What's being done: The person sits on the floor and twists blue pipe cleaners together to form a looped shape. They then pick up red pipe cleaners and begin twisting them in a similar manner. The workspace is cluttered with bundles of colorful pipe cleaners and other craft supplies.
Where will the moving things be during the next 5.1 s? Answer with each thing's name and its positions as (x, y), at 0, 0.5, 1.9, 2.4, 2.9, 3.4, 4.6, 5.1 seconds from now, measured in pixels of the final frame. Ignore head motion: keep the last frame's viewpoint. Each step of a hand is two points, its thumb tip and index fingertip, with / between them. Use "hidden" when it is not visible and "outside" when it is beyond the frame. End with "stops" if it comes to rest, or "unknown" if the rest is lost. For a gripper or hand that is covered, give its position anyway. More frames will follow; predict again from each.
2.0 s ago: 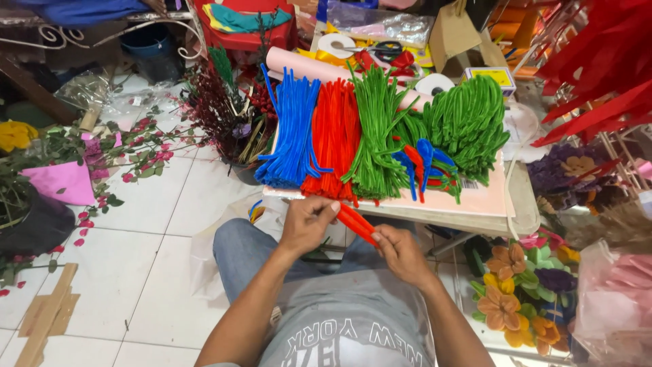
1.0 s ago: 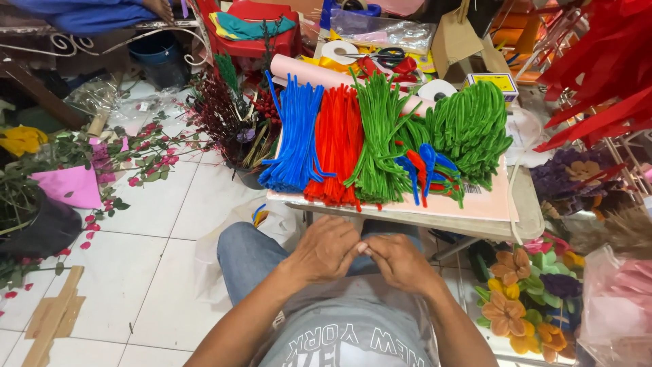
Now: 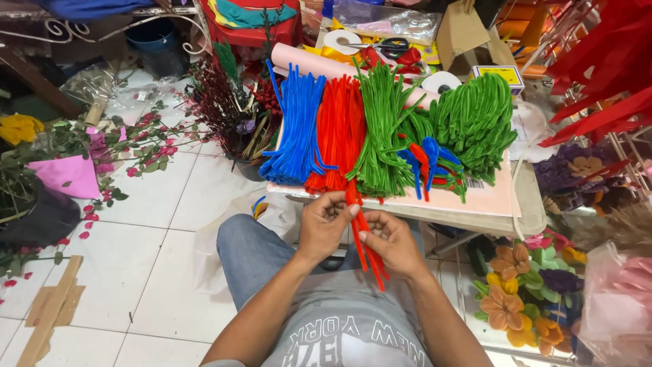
bunch of red pipe cleaners: (362, 232) (361, 235) (372, 236) (369, 226) (357, 215) (362, 224) (362, 230) (363, 240)
left hand: (358, 208)/(352, 198) (366, 214)/(360, 198) (357, 228)/(352, 232) (359, 225)/(360, 226) (353, 213)/(354, 214) (346, 218)/(348, 219) (354, 218)/(354, 222) (358, 219)/(351, 227)
right hand: (361, 236)/(361, 220) (361, 234)/(359, 227) (377, 245)/(365, 237) (371, 209)/(367, 210) (357, 215)/(346, 222) (363, 235)/(371, 254) (357, 238)/(359, 206) (362, 229)/(359, 232)

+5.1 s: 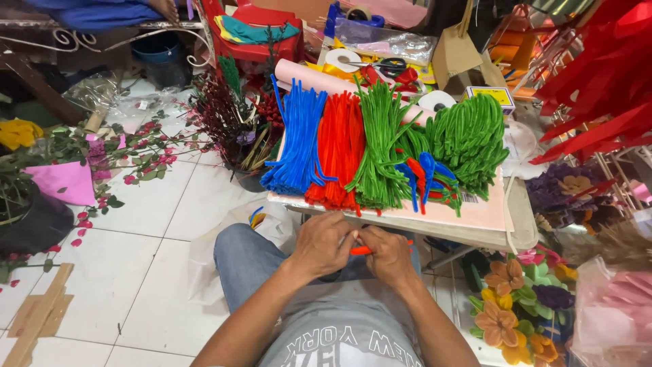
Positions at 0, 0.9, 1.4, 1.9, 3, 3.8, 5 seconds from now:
bunch of red pipe cleaners: (361, 250) (328, 230) (364, 232) (364, 230) (364, 233) (359, 228) (357, 231)
left hand: (356, 229)/(349, 237) (318, 206)/(329, 214) (365, 245)/(370, 244) (358, 244)/(363, 242) (358, 240)/(357, 243) (358, 230)/(360, 229) (353, 232)/(352, 232)
right hand: (360, 239)/(356, 242) (382, 220)/(362, 211) (364, 227)/(350, 213) (362, 231)/(357, 230) (372, 228)/(367, 226) (364, 230)/(361, 222) (371, 237)/(364, 247)

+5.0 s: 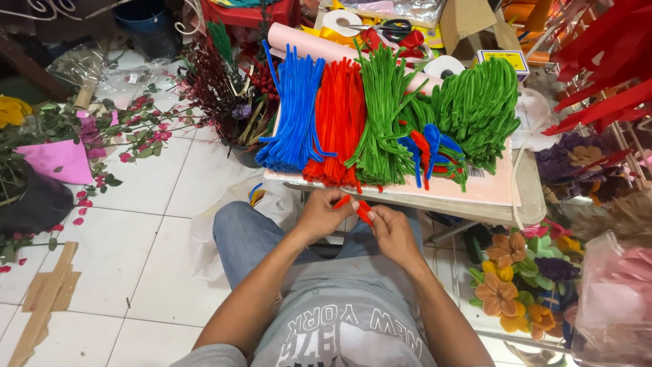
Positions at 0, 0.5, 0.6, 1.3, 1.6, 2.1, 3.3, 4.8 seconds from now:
bunch of red pipe cleaners: (357, 207) (361, 208) (361, 208) (346, 205) (345, 208) (358, 229) (355, 235) (311, 110)
left hand: (353, 208)/(352, 208) (359, 209)/(356, 217) (360, 210)/(356, 218) (356, 204)/(350, 215) (356, 206)/(352, 218) (360, 227)/(350, 229) (350, 229)/(336, 239) (321, 109)/(326, 115)
right hand: (372, 214)/(364, 223) (374, 212)/(367, 223) (373, 212)/(366, 223) (359, 213)/(356, 189) (357, 207)/(353, 202) (367, 229)/(364, 234) (368, 243)/(363, 249) (365, 231)/(359, 222)

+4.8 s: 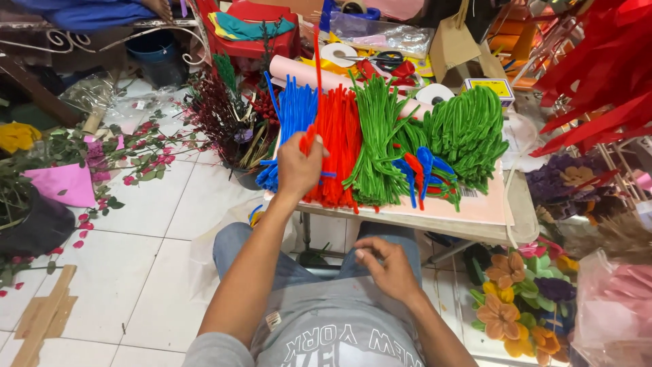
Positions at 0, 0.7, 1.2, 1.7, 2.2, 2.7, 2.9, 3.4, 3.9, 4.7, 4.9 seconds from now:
bunch of red pipe cleaners: (308, 141) (347, 222) (353, 225) (326, 203) (343, 215) (351, 224) (352, 230) (346, 241) (336, 262) (350, 239) (357, 241)
single red pipe cleaner: (319, 87) (376, 219) (398, 231) (359, 251) (356, 234) (361, 226) (336, 209) (333, 219) (329, 255) (331, 233) (339, 228)
left hand: (317, 140)/(322, 145) (360, 223)/(355, 248) (353, 239)/(351, 234) (332, 202)/(337, 205) (349, 218)/(350, 219) (352, 234)/(354, 234) (352, 239)/(355, 240) (344, 245)/(354, 242) (353, 223)/(373, 219) (351, 229)/(350, 224) (345, 233)/(349, 228)
right hand: (361, 255)/(354, 247) (352, 250)/(352, 243) (369, 241)/(371, 238) (359, 247)/(349, 236) (355, 243)/(344, 239) (372, 228)/(364, 230) (367, 230)/(365, 228) (357, 238)/(357, 234) (348, 253)/(345, 253) (356, 249)/(351, 244) (367, 246)/(361, 245)

